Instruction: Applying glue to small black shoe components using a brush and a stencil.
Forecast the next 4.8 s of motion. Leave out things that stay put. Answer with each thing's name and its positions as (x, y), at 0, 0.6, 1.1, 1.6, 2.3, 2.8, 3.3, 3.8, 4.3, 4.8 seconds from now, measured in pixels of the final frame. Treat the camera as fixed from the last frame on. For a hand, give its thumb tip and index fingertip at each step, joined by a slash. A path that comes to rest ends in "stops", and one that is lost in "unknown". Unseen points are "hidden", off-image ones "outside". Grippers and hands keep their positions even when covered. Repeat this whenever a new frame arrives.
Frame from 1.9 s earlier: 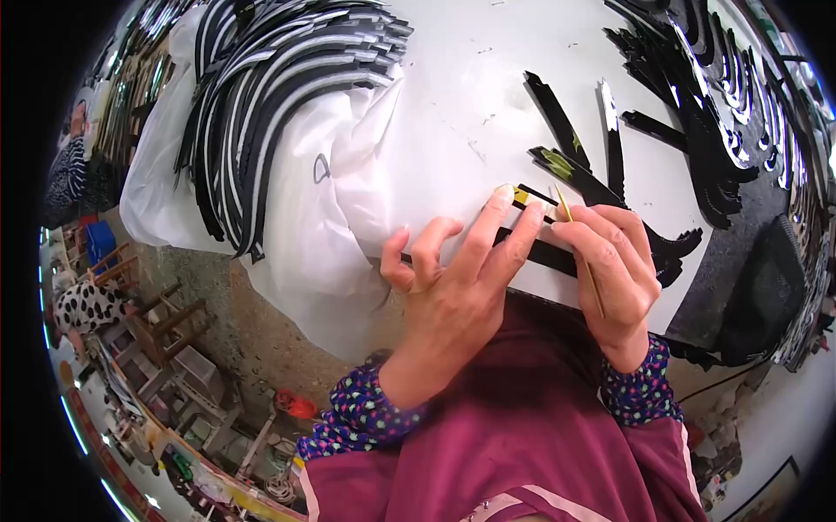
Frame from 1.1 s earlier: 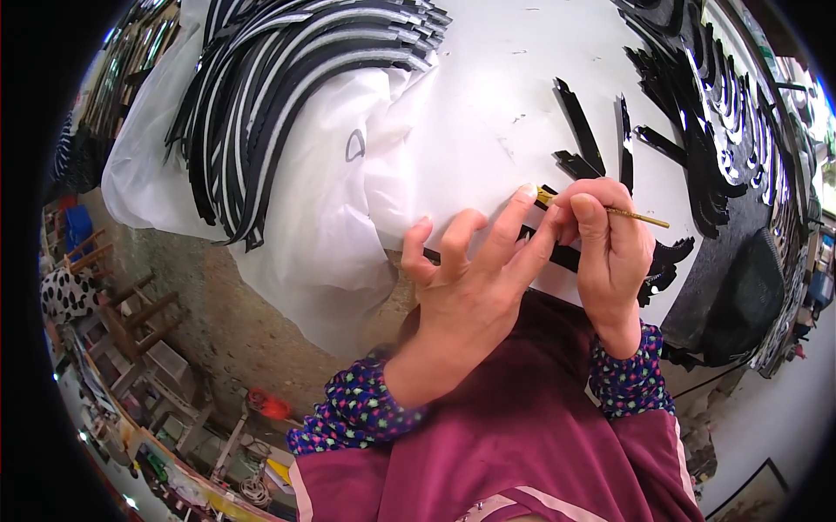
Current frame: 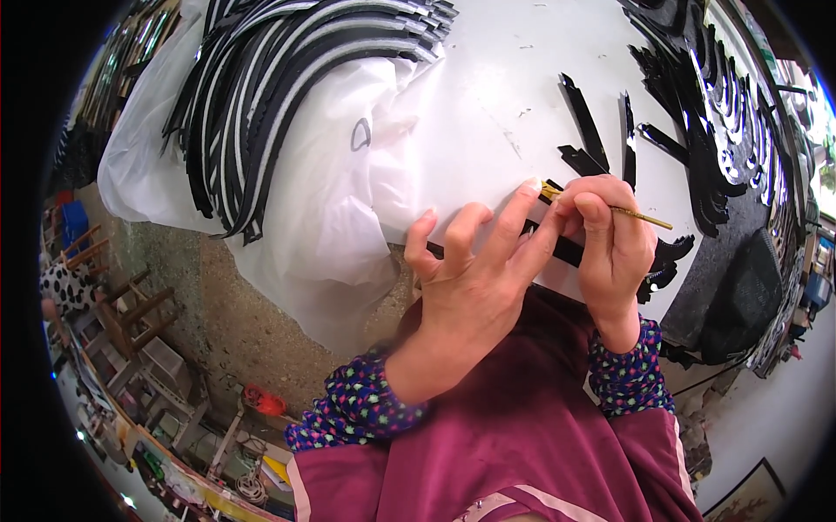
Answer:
thin gold applicator stick: (614, 209) (594, 236) (586, 237) (588, 267) (585, 265) (578, 268) stops
yellow-tipped stencil strip: (553, 194) (551, 188) (548, 186) (537, 224) (532, 224) stops
left hand: (506, 243)/(547, 218) (503, 230)/(535, 196) (485, 261)/(516, 224) (474, 270)/(511, 231) (477, 275)/(512, 237) (480, 275)/(513, 241) stops
right hand: (575, 192)/(569, 188) (576, 216)/(583, 204) (573, 217)/(578, 204) (566, 244)/(578, 237) (561, 248)/(571, 236) (560, 251)/(565, 240) (559, 249)/(565, 238) (559, 252)/(561, 240) (565, 255)/(565, 242) (566, 256)/(566, 241)

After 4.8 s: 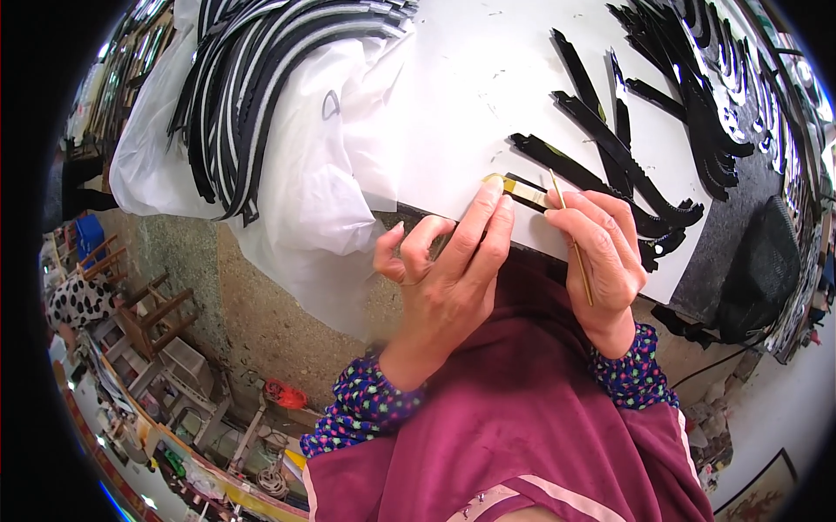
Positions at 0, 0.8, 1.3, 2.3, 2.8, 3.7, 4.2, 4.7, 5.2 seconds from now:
thin gold applicator stick: (573, 238) (577, 235) (578, 236) (572, 239) (573, 237) (587, 199) (585, 200) (562, 224) (543, 214)
left hand: (478, 241)/(503, 210) (480, 243)/(504, 211) (477, 246)/(506, 213) (481, 242)/(504, 209) (479, 241)/(518, 205) (488, 242)/(524, 209) (491, 240)/(523, 208) (481, 232)/(509, 195) (456, 206)/(473, 178)
right hand: (563, 222)/(558, 203) (565, 221)/(561, 199) (569, 223)/(563, 202) (557, 222)/(555, 207) (557, 219)/(557, 204) (539, 182)/(537, 179) (533, 184)/(531, 180) (554, 218)/(549, 196) (539, 214)/(541, 194)

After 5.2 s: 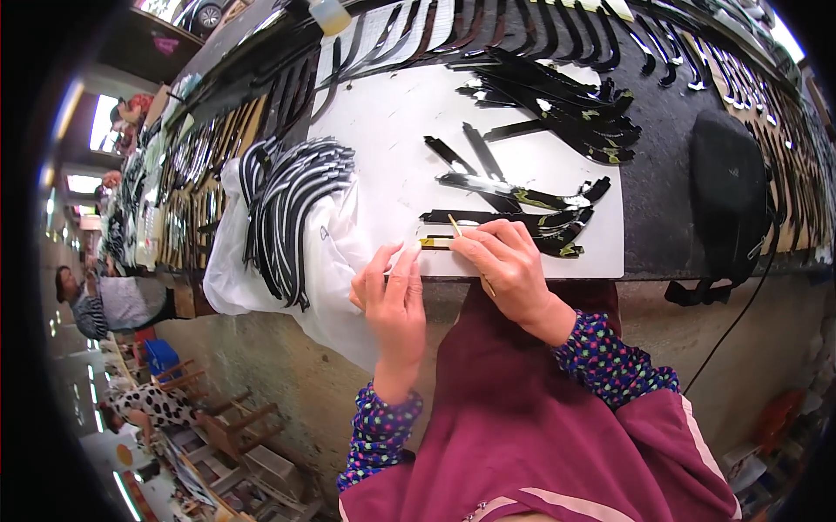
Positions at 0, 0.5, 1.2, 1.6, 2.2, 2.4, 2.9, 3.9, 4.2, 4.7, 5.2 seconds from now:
thin gold applicator stick: (470, 252) (495, 214) (654, 225) (654, 224) (649, 227) (651, 227) (660, 216) (673, 201) (663, 179) (275, 190) (386, 189)
yellow-tipped stencil strip: (438, 243) (457, 238) (619, 195) (619, 195) (615, 199) (615, 200) (626, 205) (649, 182) (635, 174) (637, 184) (637, 184)
small bunch of glossy black strips: (516, 205) (516, 205) (513, 215) (507, 209) (509, 205) (515, 208) (574, 99) (530, 81) stops
bunch of curved black strips with grey backs: (257, 163) (257, 163) (257, 163) (257, 163) (257, 163) (257, 163) (259, 164) (262, 166) (271, 165) (230, 197) (202, 198)
left hand: (414, 267)/(414, 247) (399, 246)/(384, 236) (485, 251)/(478, 227) (458, 227)/(468, 208) (460, 205)/(485, 187) (466, 214)/(487, 197) (532, 97)/(550, 93) (273, 195)/(256, 197) (281, 188)/(271, 189) (235, 180)/(248, 192) (151, 190)/(189, 163)
right hand: (471, 254)/(458, 240) (492, 239)/(491, 231) (635, 211)/(643, 204) (635, 210)/(644, 204) (629, 212)/(638, 207) (629, 214)/(639, 209) (638, 221)/(654, 216) (661, 195)/(663, 190) (646, 172)/(642, 163) (285, 221)/(276, 199) (299, 146)/(301, 153)

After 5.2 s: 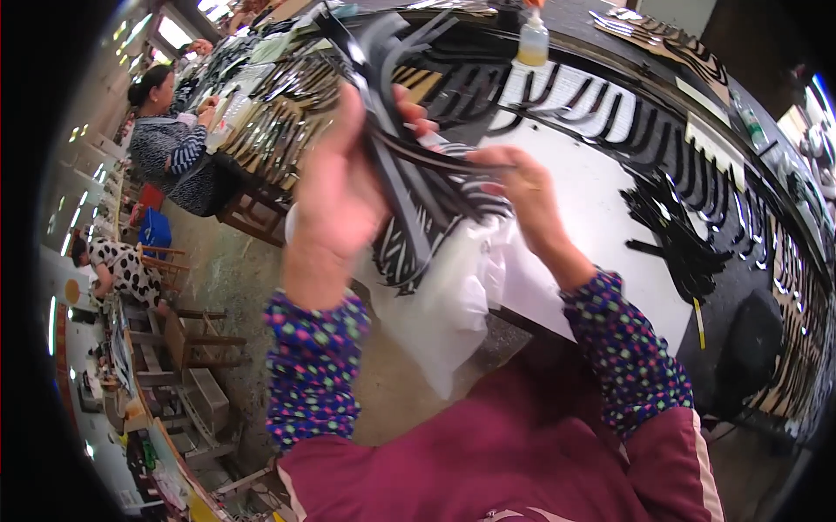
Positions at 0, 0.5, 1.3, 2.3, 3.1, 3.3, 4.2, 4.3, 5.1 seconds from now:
thin gold applicator stick: (541, 237) (649, 315) (655, 291) (651, 298) (690, 255) (716, 294) (649, 339) (648, 336) (612, 326)
bunch of curved black strips with grey backs: (392, 137) (602, 290) (614, 270) (609, 283) (639, 274) (624, 295) (620, 296) (619, 295) (607, 296)
left hand: (352, 86)/(413, 96) (577, 289)/(593, 267) (618, 349)/(586, 274) (591, 337)/(594, 296) (629, 290)/(624, 277) (628, 281)/(625, 276) (619, 320)/(623, 324) (618, 323)/(620, 326) (568, 296)/(577, 309)
right hand: (496, 156)/(484, 159) (627, 295)/(624, 287) (615, 287)/(612, 272) (622, 303)/(619, 280) (671, 246)/(679, 215) (686, 271)/(694, 247) (633, 335)/(640, 317) (632, 334)/(638, 318) (597, 311)/(610, 298)

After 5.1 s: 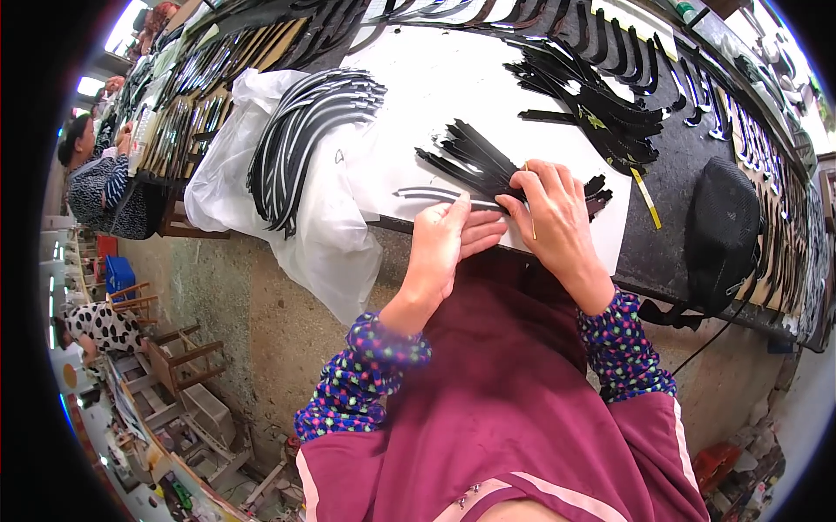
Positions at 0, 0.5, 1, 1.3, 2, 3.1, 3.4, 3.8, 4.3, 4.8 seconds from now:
thin gold applicator stick: (529, 215) (534, 215) (571, 263) (599, 248) (661, 225) (598, 158) (543, 174) stops
yellow-tipped stencil strip: (645, 197) (645, 197) (645, 197) (645, 197) (639, 194) (550, 145) (498, 144) stops
bunch of curved black strips with grey backs: (509, 180) (508, 179) (515, 184) (515, 184) (526, 191) (511, 184) stops
single curved black strip: hidden hidden hidden hidden (542, 186) (542, 186) (538, 180) (535, 169) (526, 152) (526, 152)
left hand: (463, 190)/(484, 205) (443, 284)/(461, 306) (478, 211)/(500, 200) (502, 190)/(492, 211) (525, 173)/(521, 162) (490, 189)/(486, 152) (488, 190)/(480, 154) (483, 194)/(476, 157) (492, 194)/(484, 152) (491, 197)/(485, 152)
right hand: (506, 201)/(518, 184) (504, 192)/(516, 177) (536, 279)/(546, 245) (574, 241)/(559, 234) (645, 218)/(654, 211) (582, 176)/(578, 162) (530, 174)/(520, 155) stops

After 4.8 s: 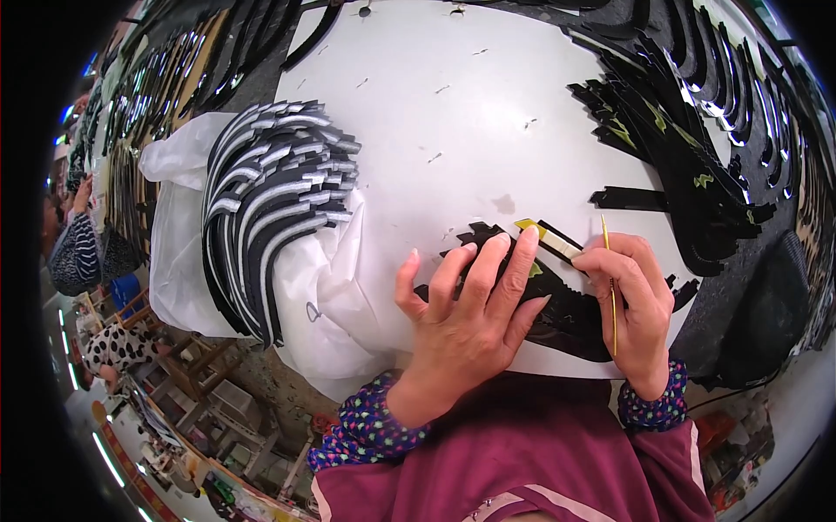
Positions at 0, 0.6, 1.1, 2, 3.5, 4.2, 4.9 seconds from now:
thin gold applicator stick: (608, 284) (606, 283) (602, 286) (602, 286) (614, 228) (593, 257) (595, 246)
yellow-tipped stencil strip: (550, 239) (552, 241) (550, 240) (549, 240) (547, 224) (542, 227) (564, 215)
single curved black strip: (589, 258) (589, 258) (589, 258) (589, 258) hidden (591, 262) (619, 260)
left hand: (530, 295)/(528, 237) (524, 293)/(521, 236) (524, 293)/(521, 242) (518, 295)/(536, 247) (540, 282)/(546, 240) (538, 280)/(542, 237) (520, 306)/(507, 261)

